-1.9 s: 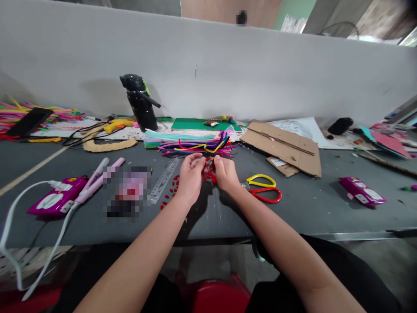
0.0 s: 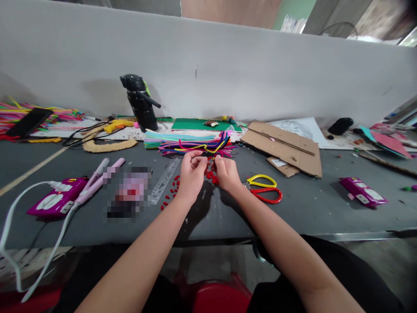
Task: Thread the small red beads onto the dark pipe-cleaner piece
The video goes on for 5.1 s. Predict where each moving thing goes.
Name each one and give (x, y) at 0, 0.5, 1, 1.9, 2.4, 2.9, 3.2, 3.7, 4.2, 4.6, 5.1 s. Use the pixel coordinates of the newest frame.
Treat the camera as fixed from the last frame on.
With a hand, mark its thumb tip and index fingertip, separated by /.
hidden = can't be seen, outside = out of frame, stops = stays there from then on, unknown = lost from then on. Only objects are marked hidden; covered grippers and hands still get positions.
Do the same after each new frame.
left hand: (209, 158)/(202, 155) (209, 158)/(202, 154) (209, 159)/(201, 154) (204, 164)/(200, 154) (203, 165)/(200, 154) (203, 166)/(199, 150) (203, 166)/(197, 147) (202, 167)/(197, 146) (201, 166)/(196, 146) stops

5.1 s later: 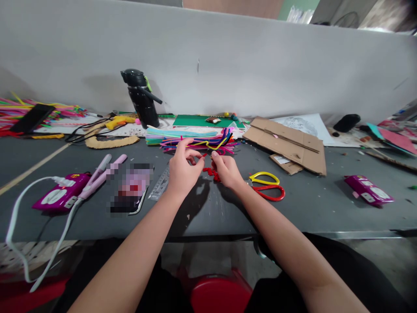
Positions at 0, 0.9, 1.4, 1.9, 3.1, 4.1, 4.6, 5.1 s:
left hand: (203, 159)/(196, 141) (203, 161)/(201, 144) (203, 161)/(199, 144) (204, 159)/(201, 144) (206, 159)/(202, 149) (201, 164)/(205, 150) stops

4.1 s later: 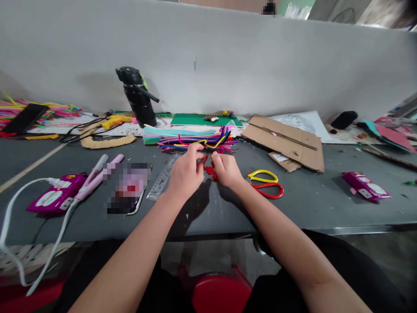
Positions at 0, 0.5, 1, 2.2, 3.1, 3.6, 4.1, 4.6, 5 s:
small red bead: (206, 157) (206, 157) (206, 157) (206, 157) (191, 162) (179, 169) hidden hidden hidden
left hand: (199, 163)/(203, 149) (201, 161)/(202, 150) (198, 162)/(203, 150) (198, 161)/(201, 152) (188, 165)/(186, 152) (178, 171)/(182, 168) (178, 171)/(182, 172) (178, 170)/(184, 171) (177, 173)/(184, 175)

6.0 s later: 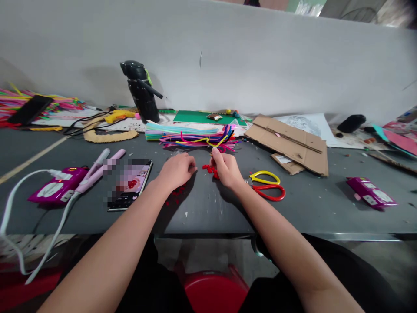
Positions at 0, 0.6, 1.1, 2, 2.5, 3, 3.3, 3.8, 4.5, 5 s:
small red bead: (195, 169) (202, 161) (201, 159) (205, 158) (204, 155) (208, 156) stops
left hand: (197, 168)/(194, 169) (205, 161)/(201, 168) (206, 155)/(201, 167) (208, 160)/(206, 164) (207, 158)/(203, 159) (212, 159)/(208, 160) stops
right hand: (214, 148)/(212, 169) (204, 161)/(206, 160) (204, 160)/(205, 162) (208, 155)/(208, 160) (219, 146)/(213, 164) (215, 152)/(211, 169) stops

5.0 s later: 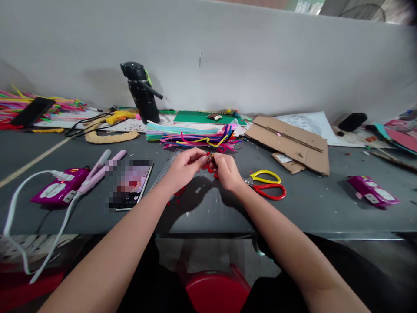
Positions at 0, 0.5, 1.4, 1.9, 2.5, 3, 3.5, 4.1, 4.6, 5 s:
left hand: (213, 158)/(210, 161) (212, 158)/(209, 162) (205, 159)/(205, 159) (201, 156)/(200, 161) (205, 159)/(203, 164) stops

